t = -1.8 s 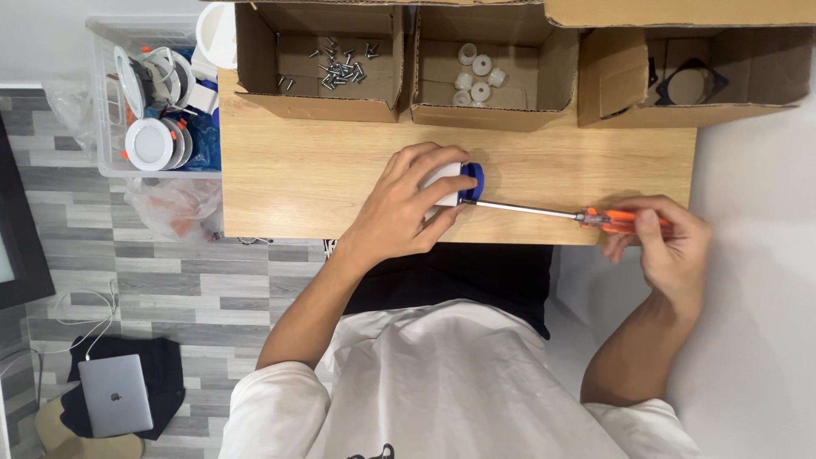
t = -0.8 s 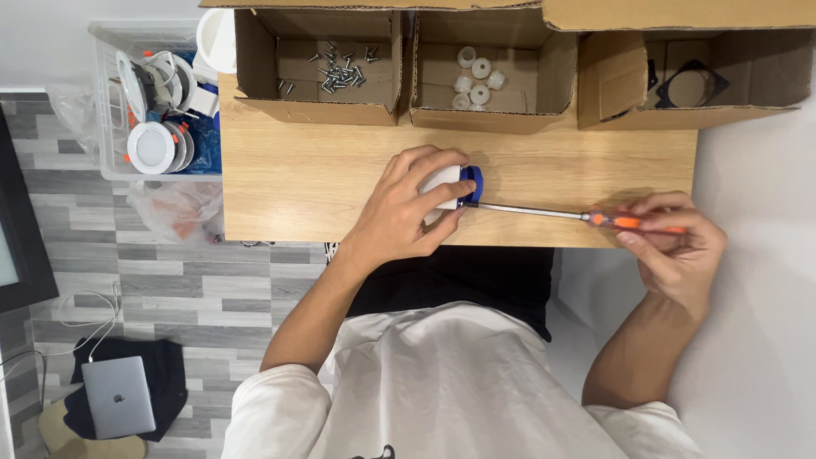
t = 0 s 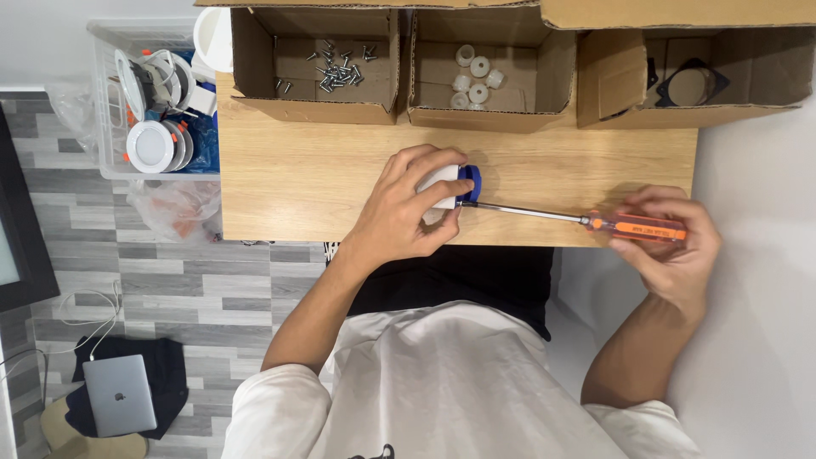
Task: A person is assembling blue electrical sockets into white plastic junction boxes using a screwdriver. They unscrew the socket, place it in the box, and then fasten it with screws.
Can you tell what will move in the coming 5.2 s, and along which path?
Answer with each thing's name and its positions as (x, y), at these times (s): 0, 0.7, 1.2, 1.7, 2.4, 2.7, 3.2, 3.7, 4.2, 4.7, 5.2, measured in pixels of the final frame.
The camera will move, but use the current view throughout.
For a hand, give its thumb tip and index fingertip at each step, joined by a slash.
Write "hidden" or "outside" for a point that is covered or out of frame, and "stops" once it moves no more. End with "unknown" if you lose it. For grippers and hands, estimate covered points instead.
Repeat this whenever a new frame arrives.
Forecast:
orange-handled screwdriver: (584, 219) (582, 220) (585, 220) (595, 223) (594, 228) (597, 226) (598, 224) (610, 214) (610, 217) (589, 219) (582, 225)
white plastic junction box: (439, 186) (438, 185) (437, 186) (438, 189) (437, 184) (436, 183) (436, 183) (434, 189) (437, 196) (436, 200) (436, 204)
small metal screw: (460, 203) (461, 203) (461, 202) (465, 200) (478, 213) (481, 211) (342, 63) hidden hidden hidden hidden
left hand: (452, 206)/(469, 190) (455, 206)/(468, 189) (454, 206)/(467, 189) (458, 207)/(460, 176) (474, 217)/(473, 210) (463, 207)/(473, 206) (344, 56)/(330, 56) (460, 216)/(445, 149) (466, 220)/(456, 178) (454, 215)/(461, 203) (455, 216)/(465, 205)
right hand: (615, 246)/(645, 209) (632, 241)/(642, 204) (622, 243)/(648, 236) (629, 247)/(658, 245) (628, 252)/(659, 251) (633, 251)/(663, 251) (634, 249)/(663, 248) (654, 239)/(682, 226) (679, 231)/(684, 221) (655, 227)/(662, 219) (648, 233)/(655, 223)

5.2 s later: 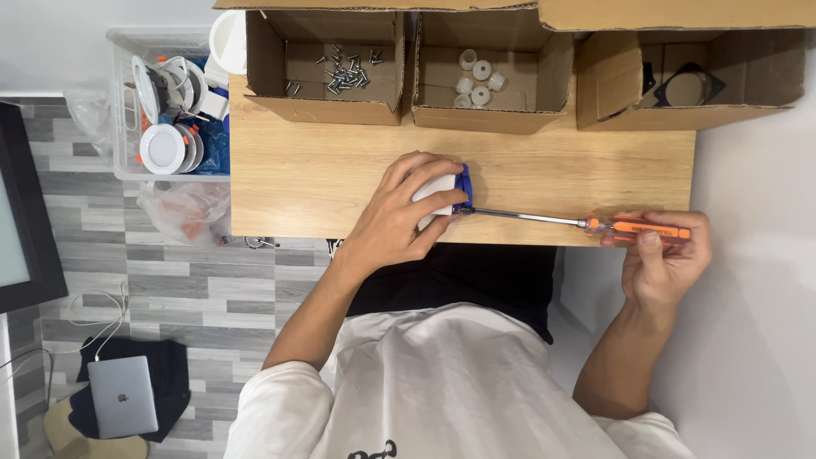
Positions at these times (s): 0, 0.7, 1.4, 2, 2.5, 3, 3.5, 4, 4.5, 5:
right hand: (645, 230)/(653, 221) (650, 224)/(638, 221) (655, 223)/(641, 224) (645, 225)/(635, 224) (625, 215)/(632, 227) (608, 236)/(627, 219) (627, 206)/(613, 217) (602, 230)/(623, 224) (617, 218)/(620, 207) (635, 210)/(614, 209)

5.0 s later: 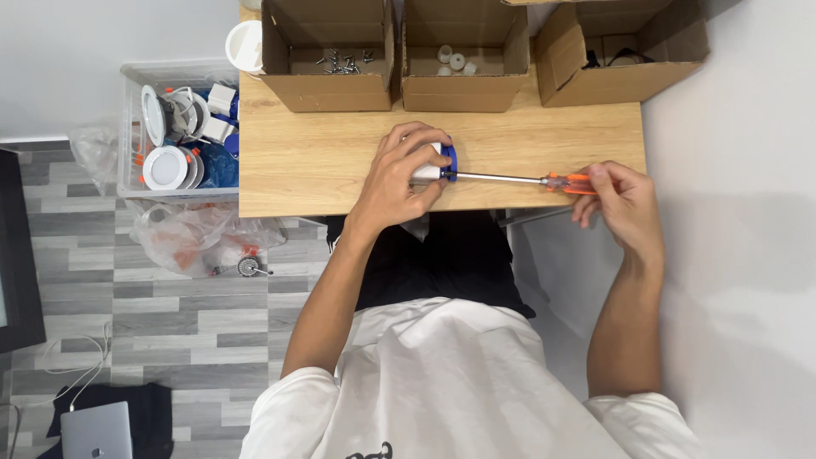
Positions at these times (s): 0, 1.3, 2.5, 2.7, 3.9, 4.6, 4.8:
orange-handled screwdriver: (543, 181) (542, 183) (545, 189) (545, 195) (565, 166) (530, 147) (529, 145)
small metal screw: (446, 173) (443, 177) (442, 186) (442, 189) (380, 87) hidden hidden
left hand: (443, 184)/(446, 170) (437, 184)/(443, 171) (437, 182)/(442, 167) (436, 180)/(441, 168) (377, 93)/(376, 99) (432, 160)/(423, 137) (434, 160)/(433, 134)
right hand: (594, 168)/(578, 173) (593, 171)/(581, 176) (591, 183)/(589, 165) (588, 179)/(585, 181) (588, 185)/(603, 186) (549, 163)/(563, 146) (500, 182)/(510, 147)

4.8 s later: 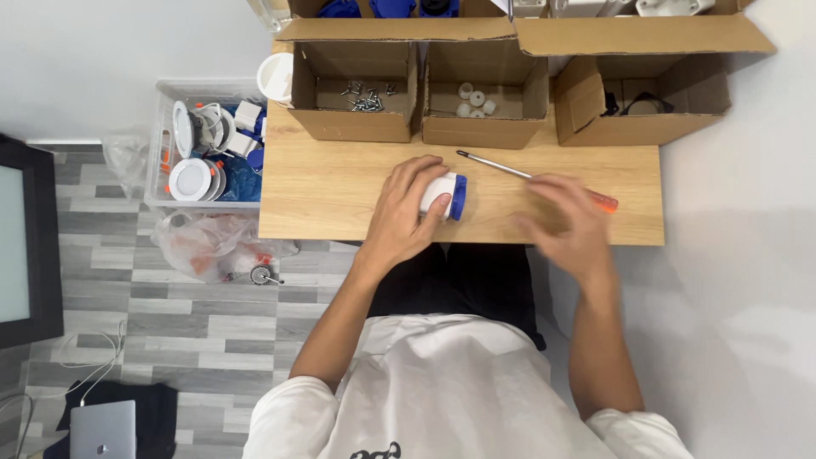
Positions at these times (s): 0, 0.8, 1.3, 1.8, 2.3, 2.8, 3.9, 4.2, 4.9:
orange-handled screwdriver: (537, 180) (537, 180) (537, 180) (537, 180) (537, 180) (537, 180) (537, 180) (541, 182) (503, 300)
white plastic junction box: (437, 194) (431, 188) (429, 184) (428, 181) stops
blue socket with flip lid: (458, 198) (472, 200) (480, 208) (490, 209) (492, 208) (496, 210) (417, 261) (426, 259) (441, 232)
thin black square gasket: hidden (468, 199) (480, 195) (487, 194) (649, 107) hidden hidden hidden hidden
left hand: (448, 195)/(447, 169) (439, 184)/(440, 165) (472, 193)/(481, 186) (487, 187)/(487, 193) (632, 94)/(633, 106) (641, 128)/(600, 122) (396, 269)/(422, 227) (402, 260)/(425, 235) (411, 199)/(441, 210)
right hand: (511, 218)/(523, 185) (457, 230)/(471, 172) (460, 226)/(484, 179) (465, 225)/(496, 180) (470, 225)/(497, 180) (470, 228)/(503, 180) (532, 204)/(556, 177) (540, 194)/(533, 180) (509, 309)/(498, 278)

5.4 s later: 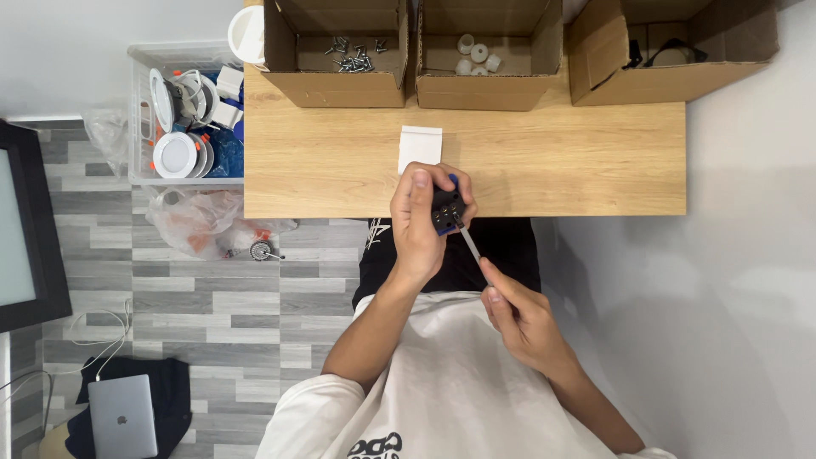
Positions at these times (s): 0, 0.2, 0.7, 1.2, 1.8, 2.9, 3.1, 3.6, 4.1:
orange-handled screwdriver: (490, 275) (492, 269) (485, 264) (486, 264) (478, 261) (473, 278) (473, 290) (476, 276) (476, 283)
blue socket with flip lid: (446, 208) (446, 206) (447, 200) (447, 199) (435, 194) (435, 200) (431, 198) (444, 201) (449, 198)
left hand: (417, 171)/(447, 185) (422, 173)/(446, 186) (418, 171)/(445, 182) (416, 168)/(449, 180) (400, 161)/(432, 170) (399, 166)/(434, 177) (394, 165)/(428, 176) (408, 169)/(441, 180) (414, 166)/(447, 176)
right hand: (496, 291)/(483, 257) (498, 286)/(485, 253) (489, 282)/(481, 246) (492, 284)/(482, 247) (484, 280)/(468, 248) (480, 288)/(462, 253) (481, 299)/(464, 264) (480, 288)/(465, 256) (482, 289)/(464, 253)

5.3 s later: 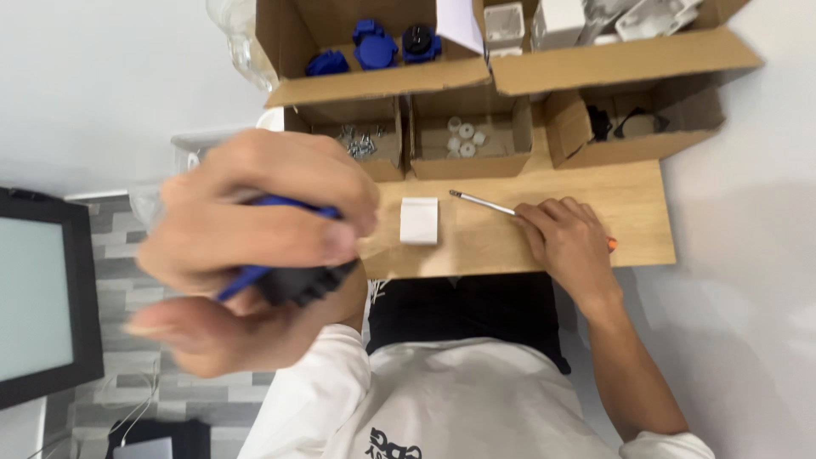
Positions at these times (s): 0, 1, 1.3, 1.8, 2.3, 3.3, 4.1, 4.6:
blue socket with flip lid: (291, 252) (370, 63) (402, 68) (453, 43) outside (476, 27) (499, 38) (474, 20)
left hand: (149, 303)/(337, 240) (334, 65)/(402, 43) (398, 91)/(404, 40) (473, 115)/outside (485, 56)/outside (454, 78)/outside (479, 84)/outside (452, 70)/outside
right hand: (520, 217)/(519, 212) (427, 151)/(471, 27) (419, 138)/outside (457, 87)/outside (427, 74)/outside (477, 63)/outside outside (472, 93)/outside

